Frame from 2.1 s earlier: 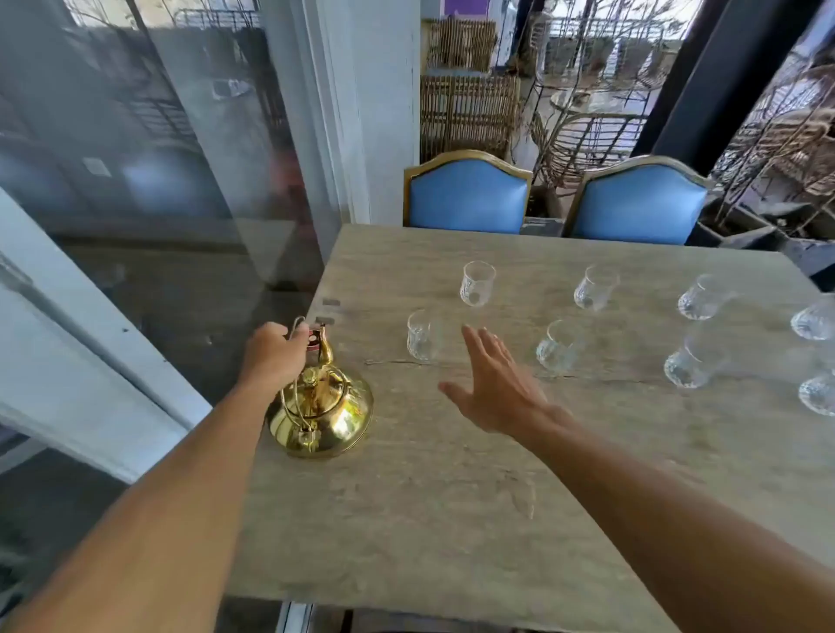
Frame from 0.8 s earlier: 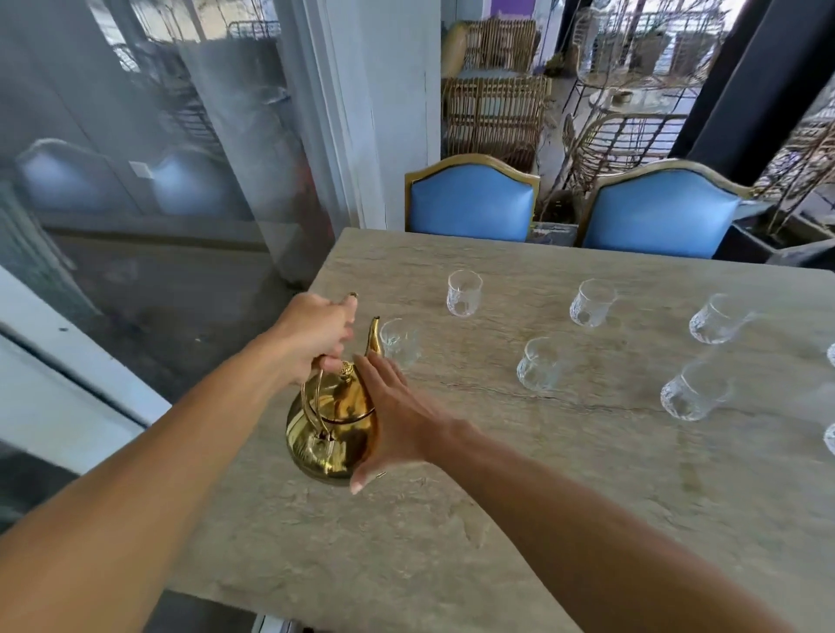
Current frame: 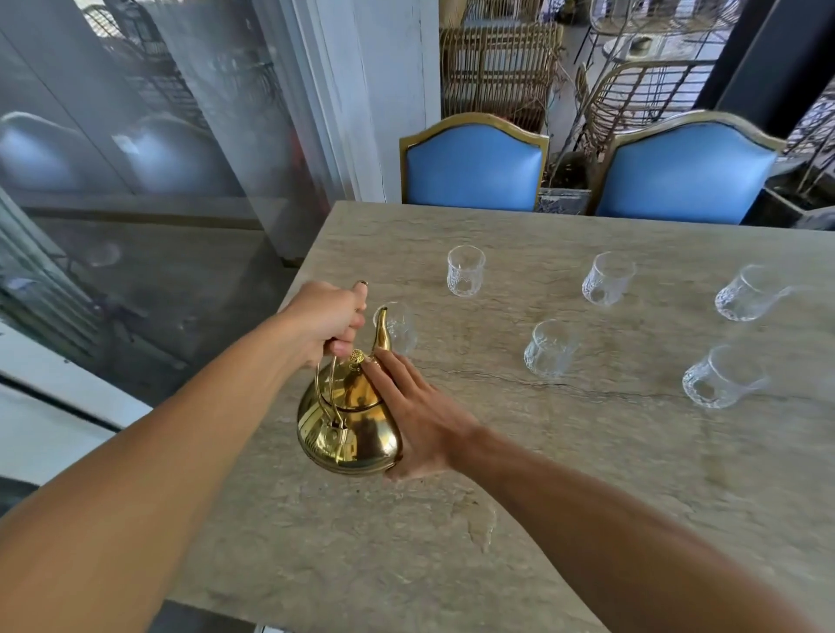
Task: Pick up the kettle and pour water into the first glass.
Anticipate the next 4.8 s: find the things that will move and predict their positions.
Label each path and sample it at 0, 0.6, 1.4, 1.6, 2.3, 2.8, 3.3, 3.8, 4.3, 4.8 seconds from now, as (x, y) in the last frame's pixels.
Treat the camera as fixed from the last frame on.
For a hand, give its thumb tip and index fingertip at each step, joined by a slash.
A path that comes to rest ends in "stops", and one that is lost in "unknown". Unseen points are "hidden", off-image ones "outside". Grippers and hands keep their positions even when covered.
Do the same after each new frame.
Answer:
gold metal kettle: (350, 418) (353, 415) (351, 397) (350, 395) (350, 396) (349, 395) (348, 394) (344, 395) (340, 394) (347, 398)
left hand: (366, 287)/(366, 308) (375, 298)/(377, 310) (380, 284)/(382, 298) (382, 282)/(383, 296) (382, 283)/(384, 297) (382, 283)/(384, 295) (383, 281)/(384, 294) (374, 283)/(382, 283) (372, 283)/(379, 284) (375, 283)/(380, 292)
right hand: (373, 478)/(362, 350) (377, 477)/(366, 351) (371, 458)/(369, 333) (370, 455)/(368, 331) (371, 458)/(364, 334) (369, 455)/(365, 333) (366, 453)/(365, 331) (365, 453)/(360, 331) (359, 453)/(358, 329) (367, 457)/(361, 331)

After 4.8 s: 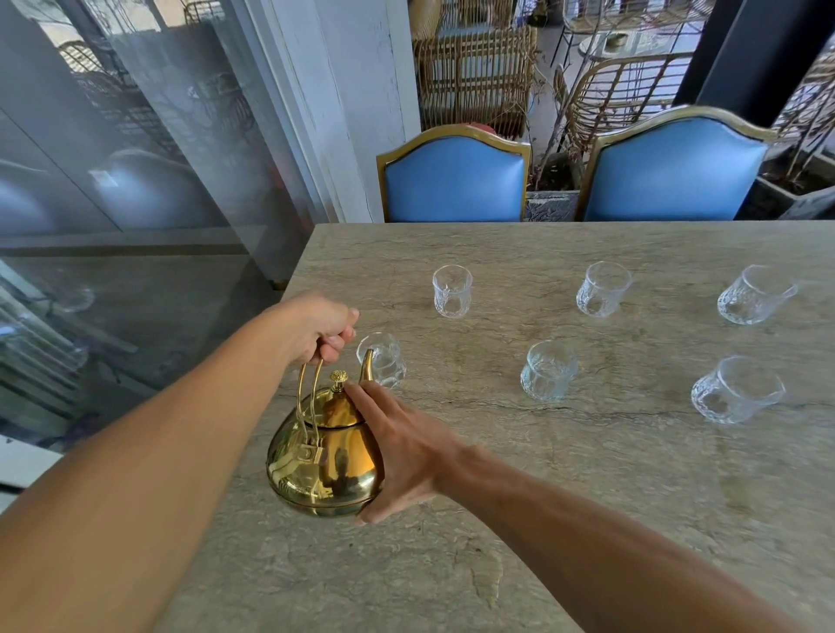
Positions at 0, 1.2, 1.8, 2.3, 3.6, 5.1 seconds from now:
gold metal kettle: (327, 452) (432, 421) (457, 373) (454, 352) (448, 340) (445, 338)
left hand: (352, 319)/(358, 330) (435, 282)/(439, 299) (449, 261)/(460, 263) (449, 250)/(463, 247) (446, 243)/(454, 245) (443, 242)/(449, 246)
right hand: (353, 517)/(339, 376) (468, 481)/(436, 342) (489, 426)/(456, 307) (485, 403)/(455, 288) (484, 384)/(452, 281) (485, 378)/(451, 279)

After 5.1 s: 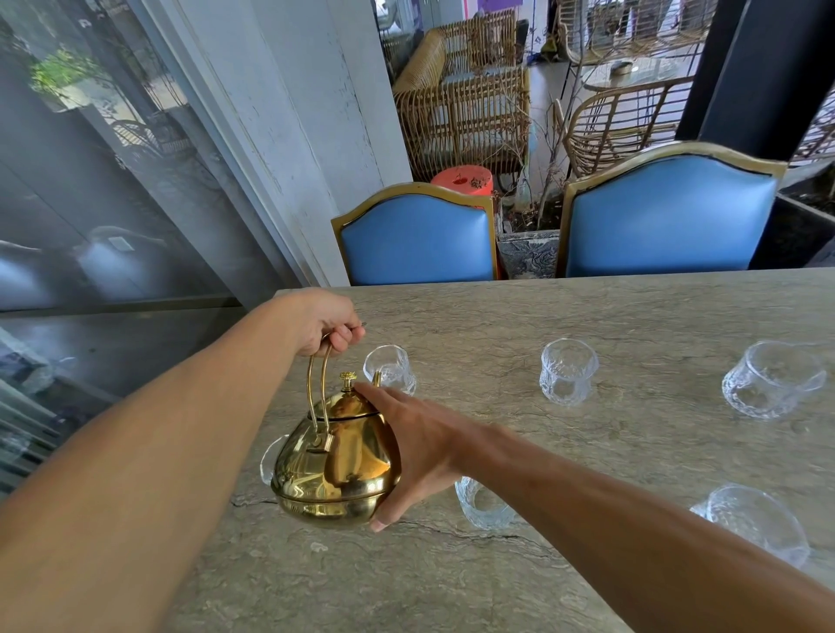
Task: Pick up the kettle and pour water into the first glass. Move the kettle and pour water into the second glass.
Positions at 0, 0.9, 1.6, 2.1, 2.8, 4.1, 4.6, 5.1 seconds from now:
gold metal kettle: (338, 459) (345, 474) (325, 523) (309, 626) outside outside outside outside
left hand: (354, 331)/(359, 336) (355, 340)/(362, 346) (327, 371)/(334, 372) (342, 428)/(349, 430) (446, 457)/(444, 453) (466, 478)/(473, 441) (459, 476)/(477, 432) (460, 467)/(479, 428)
right hand: (369, 526)/(350, 382) (381, 546)/(351, 394) (368, 598)/(331, 431) outside/(337, 508) outside/(417, 554) outside/(426, 571) outside/(431, 559) outside/(433, 549)

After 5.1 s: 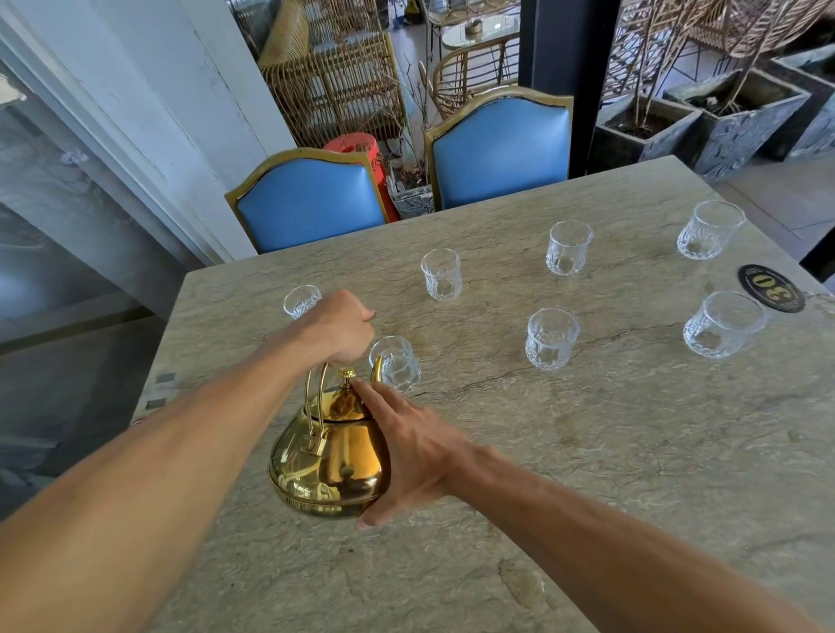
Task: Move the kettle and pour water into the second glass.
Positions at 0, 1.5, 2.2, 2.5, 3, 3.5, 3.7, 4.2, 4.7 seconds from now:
gold metal kettle: (331, 452) (336, 456) (345, 477) (375, 479) (435, 393) (463, 326) (461, 315) (460, 307) (454, 306)
left hand: (358, 325)/(371, 305) (358, 323)/(370, 303) (359, 344)/(364, 306) (380, 330)/(389, 285) (427, 246)/(431, 205) (440, 202)/(439, 183) (441, 209)/(434, 190) (438, 204)/(442, 205) (437, 212)/(436, 221)
right hand: (357, 522)/(348, 374) (364, 526)/(350, 378) (379, 550)/(360, 394) (416, 550)/(392, 381) (480, 463)/(441, 302) (509, 373)/(456, 252) (508, 359)/(452, 244) (503, 346)/(450, 242) (500, 338)/(447, 245)

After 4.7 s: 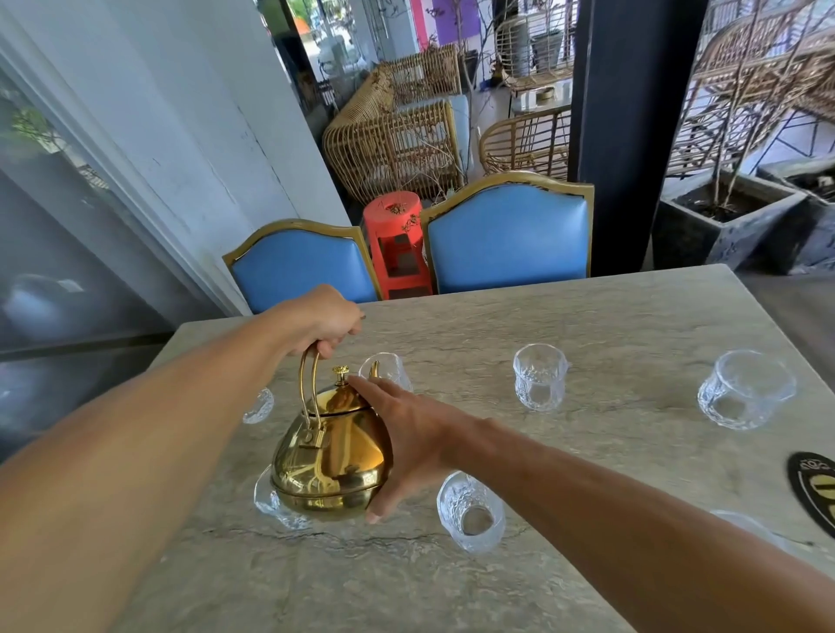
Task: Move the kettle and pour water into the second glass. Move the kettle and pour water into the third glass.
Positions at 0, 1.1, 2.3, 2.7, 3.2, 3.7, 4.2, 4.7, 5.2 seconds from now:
gold metal kettle: (334, 453) (326, 458) (322, 455) (321, 457) (323, 457) (323, 457) (322, 458) (322, 469) (299, 486)
left hand: (353, 325)/(355, 333) (342, 338)/(355, 331) (345, 334)/(356, 332) (343, 337)/(354, 333) (346, 336)/(353, 334) (349, 336)/(354, 335) (345, 335)/(352, 334) (327, 340)/(335, 335) (316, 314)/(318, 338)
right hand: (368, 518)/(343, 373) (359, 519)/(338, 376) (353, 519)/(337, 376) (354, 520)/(337, 377) (356, 521)/(337, 378) (356, 520)/(338, 376) (354, 523)/(334, 378) (357, 539)/(327, 387) (339, 575)/(303, 394)

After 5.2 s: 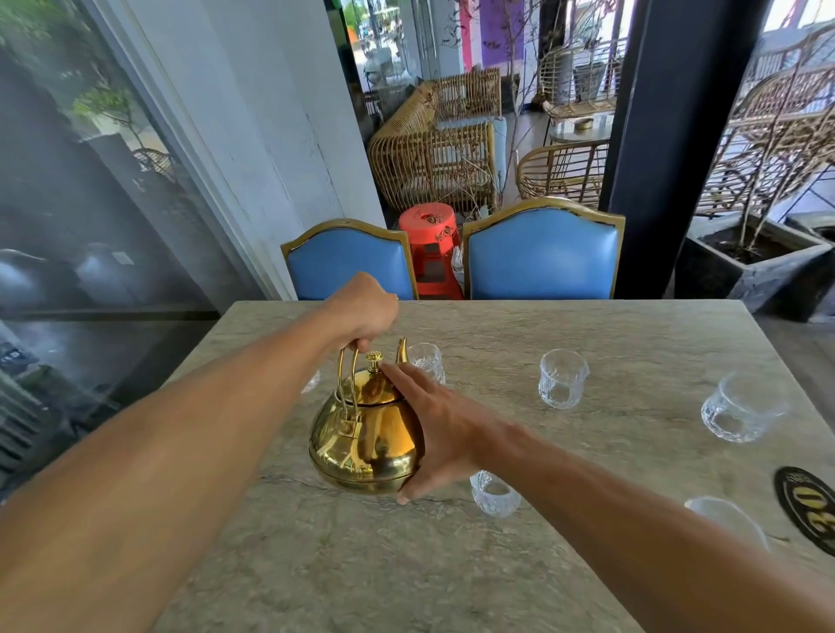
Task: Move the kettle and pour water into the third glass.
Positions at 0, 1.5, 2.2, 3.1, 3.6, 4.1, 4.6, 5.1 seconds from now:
gold metal kettle: (368, 431) (399, 594) (421, 589) (409, 584) (405, 579) stops
left hand: (392, 298)/(388, 318) (481, 425)/(469, 423) (494, 439)/(495, 435) (484, 432)/(479, 443) (483, 431)/(477, 438) stops
right hand: (396, 501)/(378, 359) outside/(445, 497) outside/(465, 498) outside/(451, 493) outside/(449, 488) stops

